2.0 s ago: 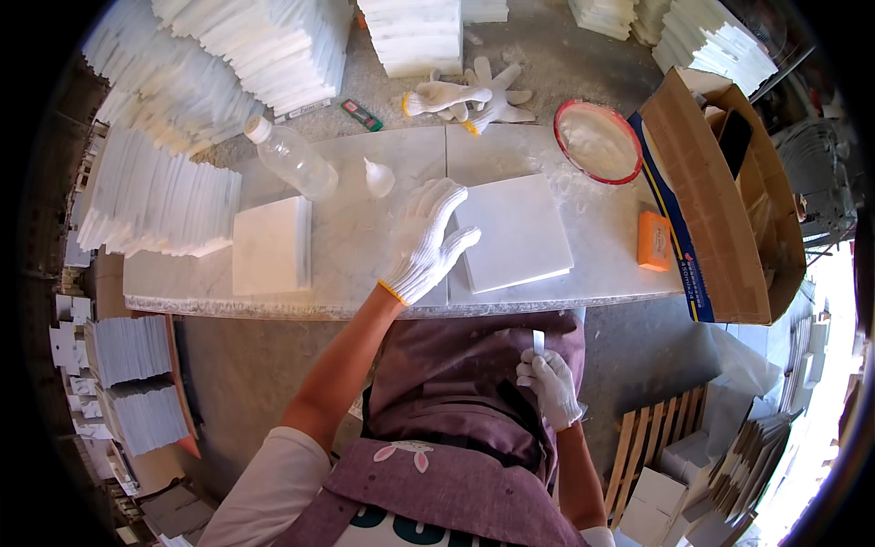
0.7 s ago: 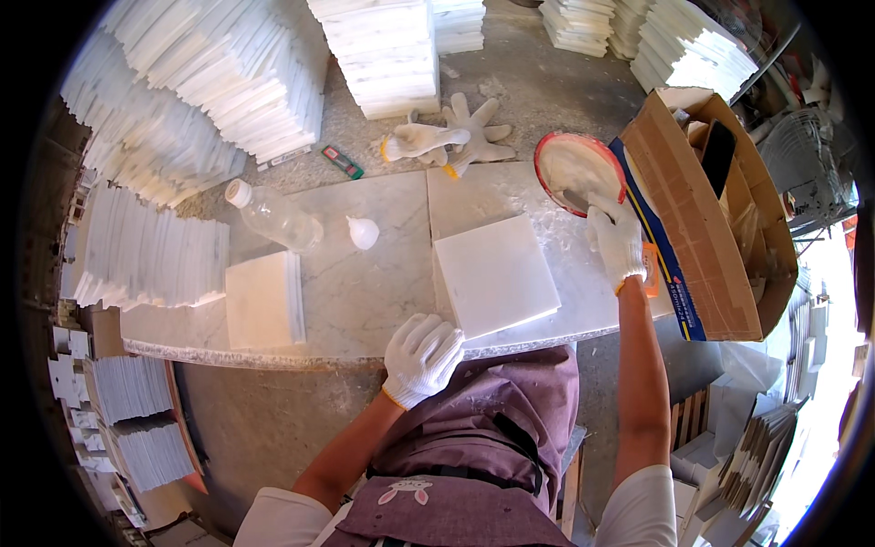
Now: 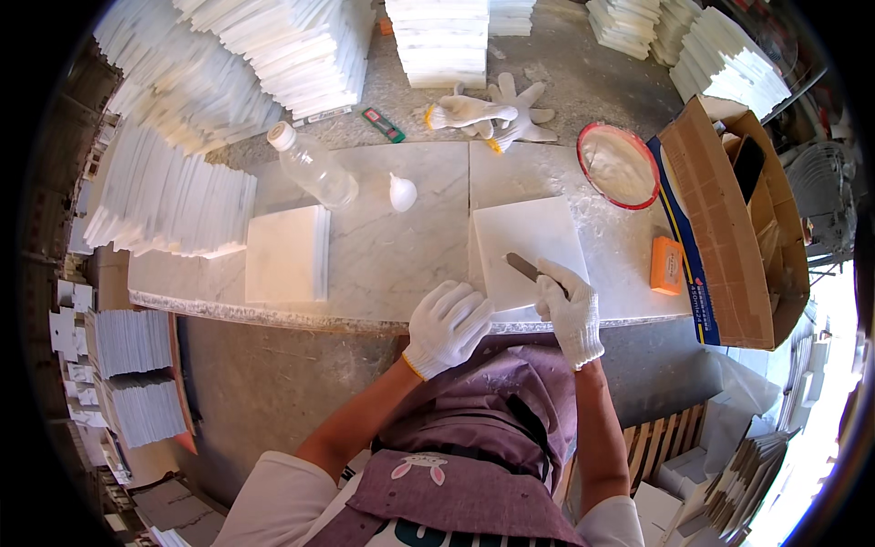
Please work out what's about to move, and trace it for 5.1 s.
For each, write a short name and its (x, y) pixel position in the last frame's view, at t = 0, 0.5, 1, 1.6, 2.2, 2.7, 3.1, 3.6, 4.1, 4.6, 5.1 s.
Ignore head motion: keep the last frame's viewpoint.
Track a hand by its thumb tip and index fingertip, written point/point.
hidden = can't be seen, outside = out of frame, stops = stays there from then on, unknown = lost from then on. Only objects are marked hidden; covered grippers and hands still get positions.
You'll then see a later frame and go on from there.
flat metal scraper blade: (524, 267) (520, 274) (578, 288) (576, 338) (567, 332) (550, 283) (502, 248) (491, 243) (491, 245) (484, 242) (482, 256)
left hand: (488, 320)/(489, 304) (488, 321)/(490, 305) (505, 283)/(502, 239) (500, 261)/(509, 211) (497, 288)/(517, 240) (492, 340)/(513, 315) (492, 328)/(504, 313) (494, 323)/(505, 311) stops
right hand: (544, 280)/(539, 262) (541, 282)/(537, 263) (580, 325)/(572, 296) (570, 357)/(560, 345) (561, 357)/(550, 344) (557, 322)/(550, 301) (527, 276)/(521, 249) (525, 269)/(512, 243) (518, 266)/(506, 238) (516, 264)/(502, 238) (514, 279)/(501, 251)

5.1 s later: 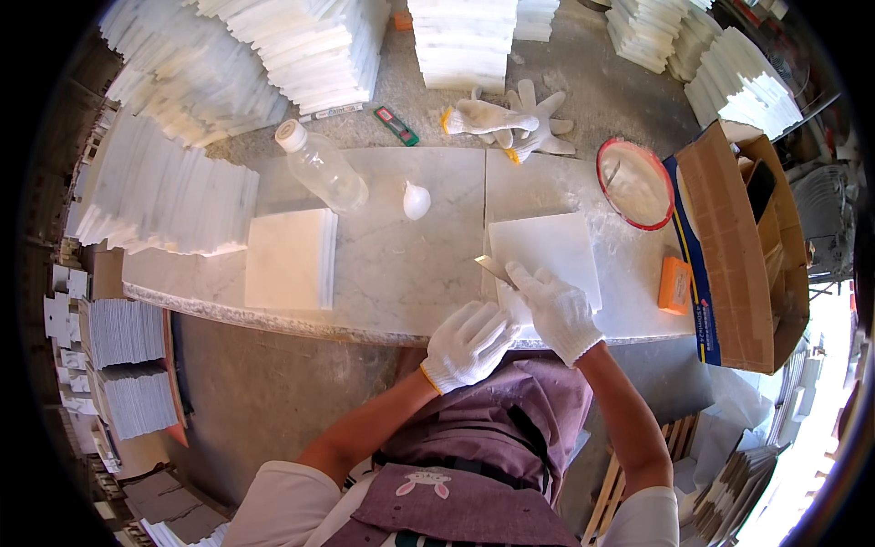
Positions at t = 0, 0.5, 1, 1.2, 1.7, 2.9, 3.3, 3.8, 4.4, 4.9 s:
flat metal scraper blade: (494, 269) (493, 267) (504, 247) (494, 264) (495, 259) (520, 262) (537, 306) (559, 297) (481, 278) (507, 328)
left hand: (505, 335)/(512, 323) (509, 330)/(512, 323) (506, 335)/(516, 323) (505, 335)/(516, 325) (506, 334)/(514, 323) (494, 338)/(510, 328) (455, 351)/(460, 333) (536, 352)/(535, 319) (491, 323)/(499, 316) (493, 362)/(492, 347)
right hand: (525, 294)/(513, 265) (522, 292)/(510, 267) (533, 275)/(520, 252) (531, 284)/(516, 262) (528, 277)/(515, 255) (536, 293)/(526, 272) (547, 344)/(544, 314) (550, 351)/(575, 302) (597, 304)/(600, 282) (610, 172)/(602, 161)

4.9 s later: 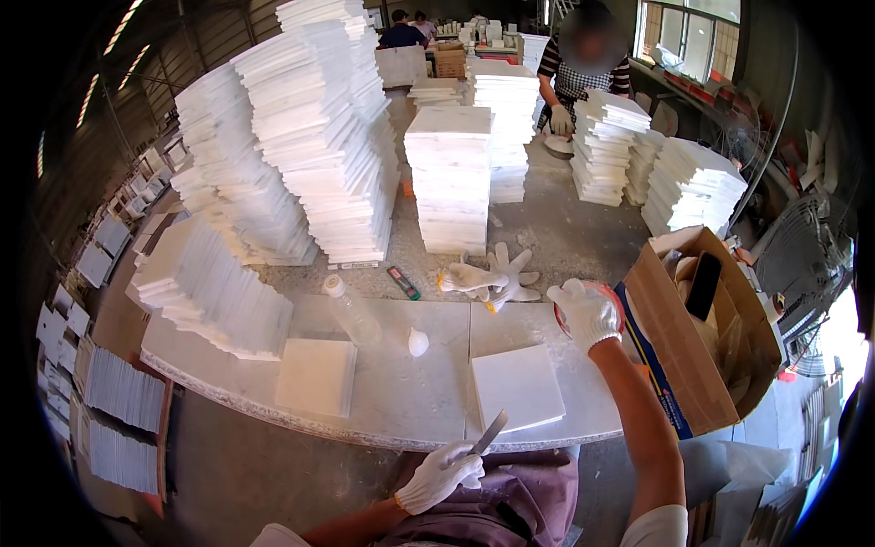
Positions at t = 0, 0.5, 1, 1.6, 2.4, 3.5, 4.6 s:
flat metal scraper blade: (489, 433) (498, 437) (506, 416) (500, 426) (510, 418) stops
flat metal scraper blade: hidden hidden (543, 412) (517, 416) (489, 424) (522, 410) (500, 425)
left hand: (478, 458)/(479, 450) (480, 457)/(483, 455) (491, 431)/(491, 434) stops
right hand: (567, 306)/(559, 299) (580, 309)/(583, 308) (558, 428)/(562, 410) (531, 437)/(531, 419) (512, 442)/(511, 424) (526, 435)/(524, 416) (516, 439)/(516, 421)

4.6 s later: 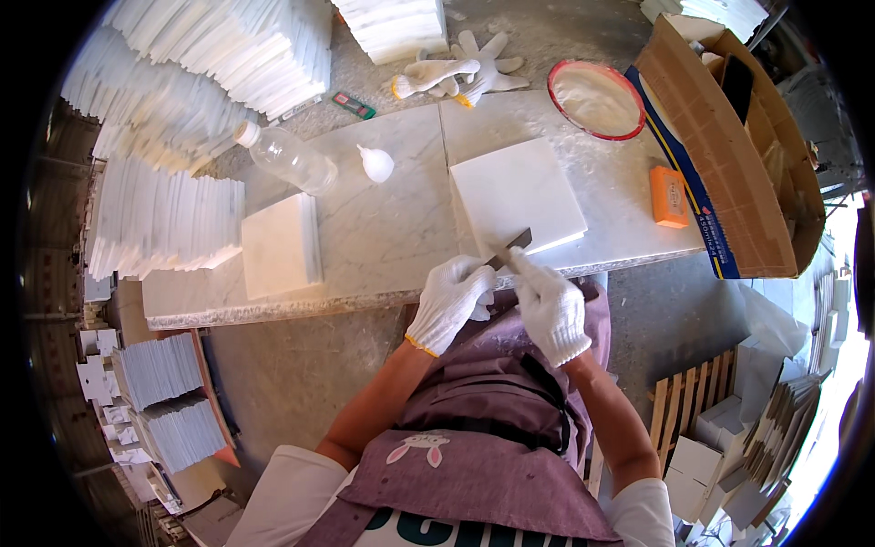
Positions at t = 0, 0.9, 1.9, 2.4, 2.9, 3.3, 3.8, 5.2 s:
flat metal scraper blade: (503, 256) (509, 244) (507, 253) (500, 266) (506, 255) (495, 272) (499, 261) (538, 231)
left hand: (493, 269)/(491, 271) (495, 269)/(492, 275) (471, 284)/(486, 260) (478, 281)/(485, 259) (479, 283)/(488, 262) (479, 282)/(488, 263) (481, 282)/(487, 264) (494, 261)/(487, 250)
right hand: (527, 272)/(523, 247) (535, 264)/(529, 242) (534, 284)/(528, 257) (534, 284)/(518, 253) (531, 284)/(526, 254) (512, 295)/(509, 269) (524, 284)/(515, 258) (554, 266)/(572, 219)

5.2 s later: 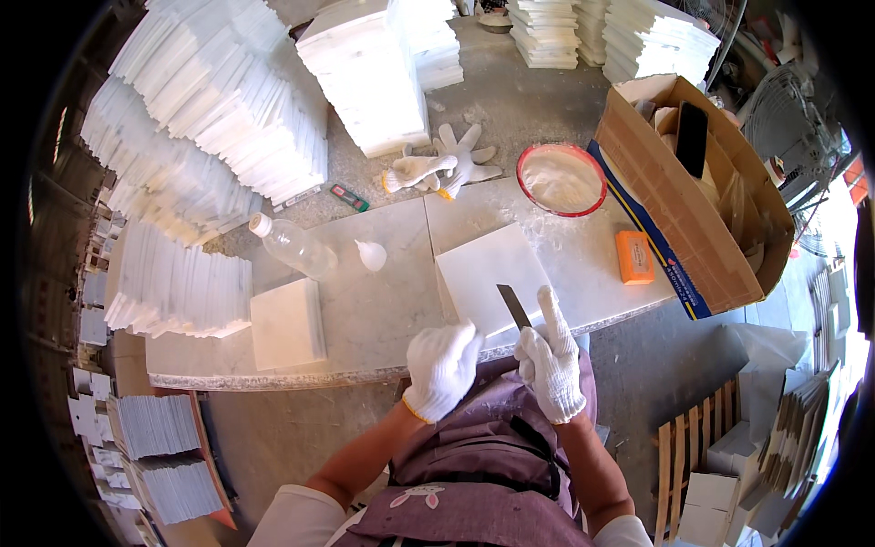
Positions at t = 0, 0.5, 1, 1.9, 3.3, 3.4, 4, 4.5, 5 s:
flat metal scraper blade: hidden (483, 265) (527, 191) (585, 203) stops
flat metal scraper blade: (514, 306) (538, 297) (586, 240) (542, 303) (553, 416) (549, 413) (522, 395) (499, 378) (476, 311)
left hand: (477, 335)/(469, 327) (463, 292)/(455, 283) (505, 190)/(496, 195) (501, 318)/(505, 322) (476, 409)/(485, 379) (471, 389)/(475, 360) (450, 383)/(456, 360) (452, 379)/(451, 365) (445, 367)/(443, 346)
right hand: (529, 335)/(544, 292) (545, 329)/(561, 292) (608, 267)/(602, 249) (538, 340)/(534, 319) (528, 426)/(520, 414) (524, 426)/(518, 412) (524, 425)/(516, 408) (509, 408)/(509, 376) (502, 334)/(495, 311)

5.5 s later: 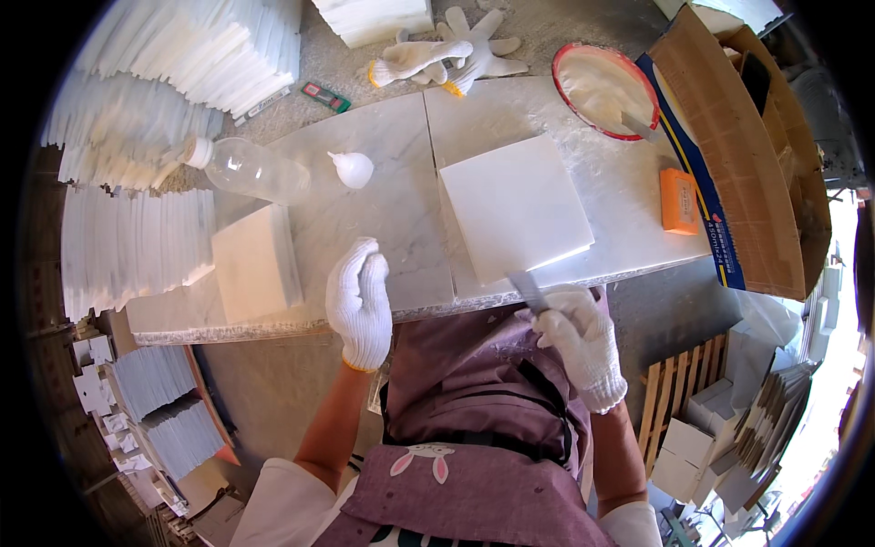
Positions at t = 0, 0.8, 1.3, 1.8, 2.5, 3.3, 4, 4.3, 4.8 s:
flat metal scraper blade: (528, 291) (600, 120) (595, 119) (588, 186) (510, 239) (534, 313) (521, 255) (527, 257) (516, 246)
small white squeeze bottle: (353, 170) (353, 170) (353, 170) (353, 170) (353, 170) (354, 164) (456, 291) (468, 286) (472, 294)
left hand: (378, 263)/(370, 246) (378, 259)/(377, 250) (383, 261)/(378, 252) (382, 258)/(378, 248) (396, 252)/(383, 237) (380, 169)/(344, 153) (476, 289)/(459, 265) (480, 288)/(469, 261) (489, 292)/(475, 267)
right hand: (547, 315)/(539, 302) (621, 128)/(624, 120) (619, 133)/(613, 127) (616, 213)/(607, 195) (531, 264)/(532, 249) (513, 352)/(494, 341) (533, 288)/(526, 260) (545, 283)/(537, 272) (531, 276)/(531, 244)

